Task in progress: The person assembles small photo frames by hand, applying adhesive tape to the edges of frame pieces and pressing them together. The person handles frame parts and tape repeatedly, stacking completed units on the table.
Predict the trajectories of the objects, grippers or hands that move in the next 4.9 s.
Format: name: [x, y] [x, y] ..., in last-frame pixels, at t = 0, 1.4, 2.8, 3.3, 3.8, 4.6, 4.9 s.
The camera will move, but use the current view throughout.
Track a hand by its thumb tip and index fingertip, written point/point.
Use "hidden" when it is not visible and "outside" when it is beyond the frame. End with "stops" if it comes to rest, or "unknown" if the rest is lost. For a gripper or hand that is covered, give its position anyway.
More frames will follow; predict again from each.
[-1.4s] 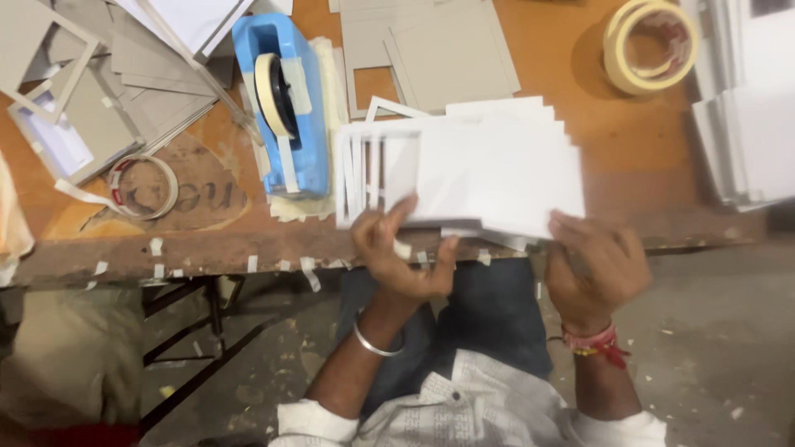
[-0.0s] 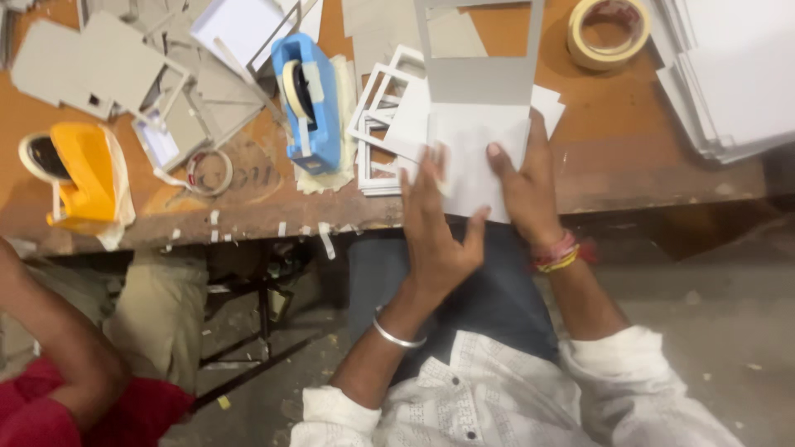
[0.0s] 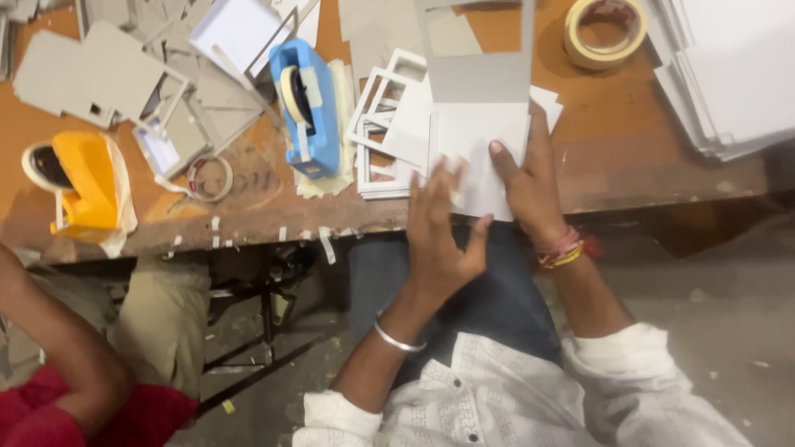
grey and white folding card frame with window: [479, 106] [464, 93] [451, 95] [453, 93] [455, 92] [462, 88] [492, 98]
left hand: [481, 212]/[447, 173] [448, 160]/[408, 115] [434, 163]/[444, 168] [440, 157]/[451, 171] [442, 164]/[438, 198] [423, 130]/[391, 109] [411, 202]/[405, 200]
right hand: [489, 140]/[512, 84] [451, 163]/[462, 133] [435, 153]/[431, 126] [439, 150]/[429, 126] [444, 149]/[437, 109] [443, 158]/[462, 104] [482, 174]/[504, 147]

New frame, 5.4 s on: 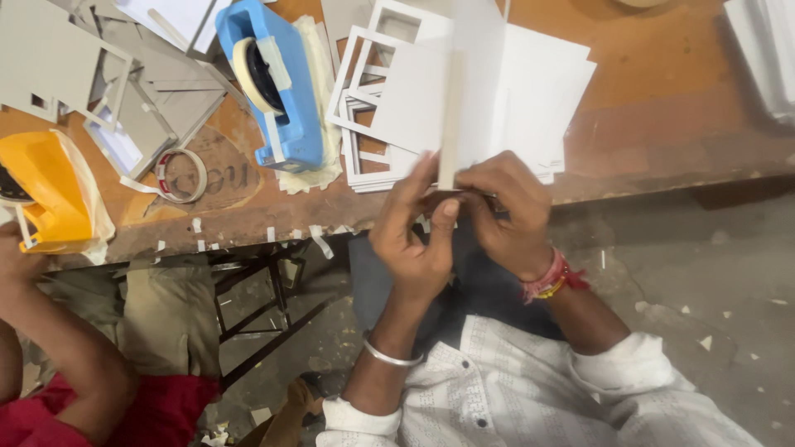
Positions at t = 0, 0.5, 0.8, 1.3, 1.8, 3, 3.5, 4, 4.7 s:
grey and white folding card frame with window: [470, 97] [459, 104] [460, 104] [451, 98] [444, 105] [454, 105] [446, 110] [457, 107] [455, 115]
short strip of masking tape: hidden hidden hidden hidden hidden [259, 138] [409, 204] [467, 198] [469, 189]
short strip of masking tape: hidden hidden hidden hidden hidden [188, 141] [350, 171] [412, 148] [422, 138]
left hand: [453, 195]/[421, 152] [469, 185]/[467, 161] [470, 180]/[469, 159] [458, 183]/[455, 160] [232, 173]/[198, 155] [266, 160]/[190, 148] [411, 213]/[353, 170] [464, 192]/[415, 148] [467, 189]/[418, 138]
right hand: [462, 187]/[462, 176] [478, 189]/[473, 179] [477, 183]/[480, 176] [472, 182]/[473, 173] [465, 185]/[471, 174] [462, 187]/[484, 173] [468, 190]/[478, 178] [470, 186]/[482, 175] [471, 186]/[486, 167]

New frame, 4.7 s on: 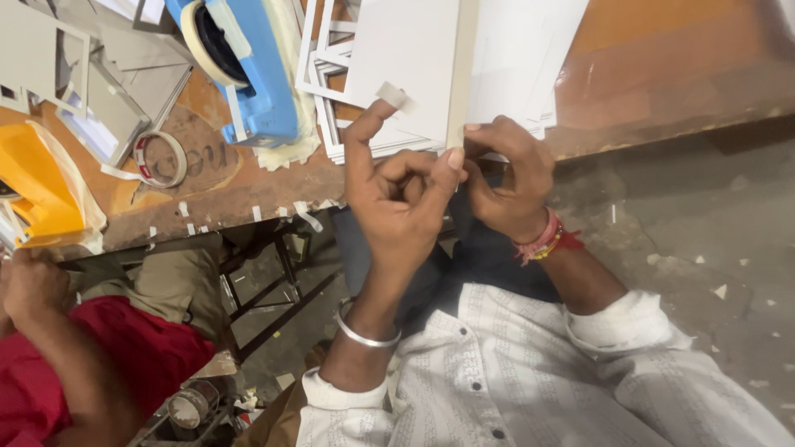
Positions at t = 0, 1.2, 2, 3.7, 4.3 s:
grey and white folding card frame with window: [435, 68] [445, 85] [449, 228] [440, 88] [441, 94]
short strip of masking tape: [397, 98] [339, 58] [283, 169] [320, 116] [327, 116]
left hand: [451, 154]/[393, 99] [410, 106]/[346, 68] [408, 222]/[287, 175] [419, 150]/[321, 126] [420, 151]/[325, 125]
right hand: [460, 151]/[473, 128] [442, 169]/[453, 112] [458, 190]/[460, 167] [508, 9]/[503, 11] [482, 34]/[490, 40]

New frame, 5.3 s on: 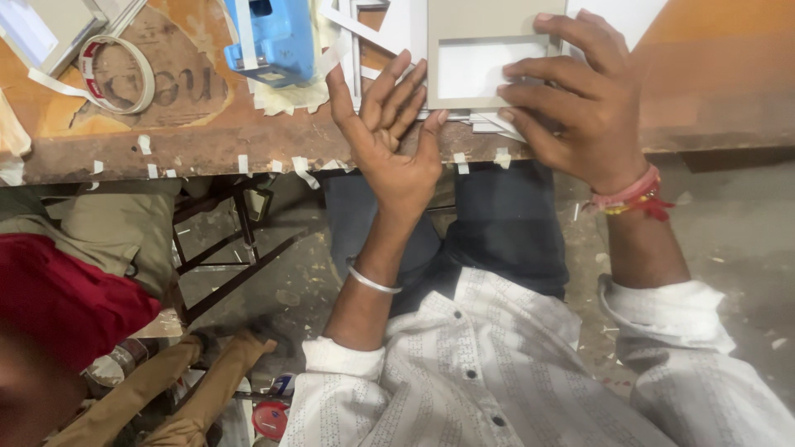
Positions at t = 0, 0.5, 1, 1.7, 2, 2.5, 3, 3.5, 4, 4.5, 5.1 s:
grey and white folding card frame with window: [494, 45] [490, 51] [488, 54] [483, 57] [483, 59] [493, 61] [494, 68] [512, 102] [465, 182] [448, 167] [460, 172]
short strip of masking tape: [332, 57] [326, 64] [333, 64] [442, 140] [441, 136] [448, 131] [455, 151] [467, 185] [412, 210] [412, 197] [417, 204]
left hand: [437, 111]/[335, 74] [436, 114]/[332, 77] [435, 113]/[336, 78] [436, 131]/[439, 147] [437, 121]/[440, 141] [447, 113]/[452, 135] [442, 128]/[439, 161] [456, 164]/[462, 196] [388, 193]/[403, 233] [435, 205]/[388, 158] [424, 203]/[412, 199]
right hand: [508, 107]/[510, 96] [505, 108]/[506, 98] [505, 103]/[506, 91] [510, 105]/[511, 98] [511, 107]/[513, 97] [525, 109]/[526, 96] [526, 119]/[530, 104] [532, 123]/[530, 118] [472, 205]/[471, 196] [471, 190]/[473, 182] [487, 192]/[483, 189]

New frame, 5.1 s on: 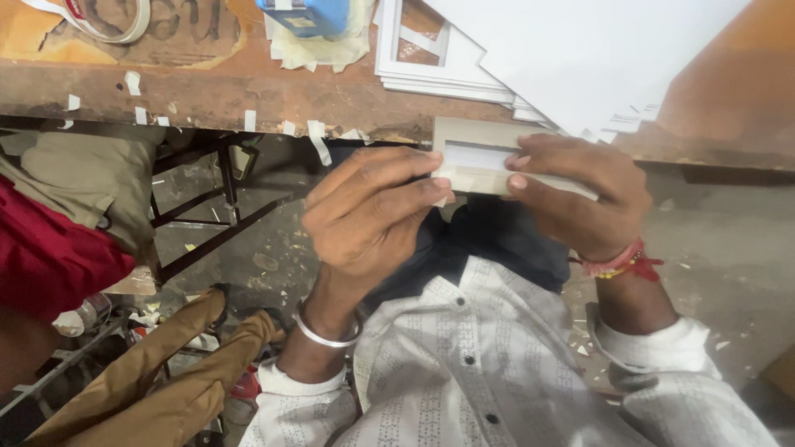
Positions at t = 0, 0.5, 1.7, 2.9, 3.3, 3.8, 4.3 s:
grey and white folding card frame with window: [491, 156] [494, 154] [486, 139] [512, 145] [514, 140] [496, 145] [497, 142]
left hand: [450, 186]/[439, 180] [460, 186]/[446, 176] [438, 185]/[423, 166] [508, 176]/[488, 142] [511, 168]/[483, 142] [226, 6]/outside outside
right hand: [510, 181]/[510, 178] [508, 186]/[511, 188] [515, 154]/[511, 142] [537, 184]/[542, 154] [535, 178]/[543, 158] [541, 178]/[544, 158] [553, 172]/[550, 150]

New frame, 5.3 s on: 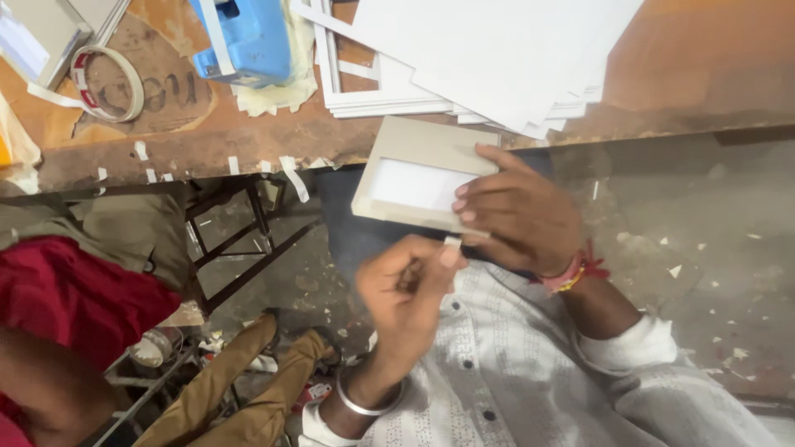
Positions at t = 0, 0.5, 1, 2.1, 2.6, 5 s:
grey and white folding card frame with window: [429, 176] [434, 175] [433, 177] [414, 204] [423, 188] [489, 59]
short strip of masking tape: [452, 246] [438, 248] [430, 240] [426, 240] [435, 247] hidden
left hand: [441, 250]/[450, 261] [436, 242]/[442, 264] [426, 244]/[437, 254] [425, 228]/[419, 226] [420, 248]/[389, 218] [443, 111]/[432, 90]
right hand: [463, 233]/[468, 216] [457, 249]/[458, 239] [447, 256]/[448, 240] [452, 264]/[455, 239] [447, 275]/[450, 251] [509, 108]/[522, 23]

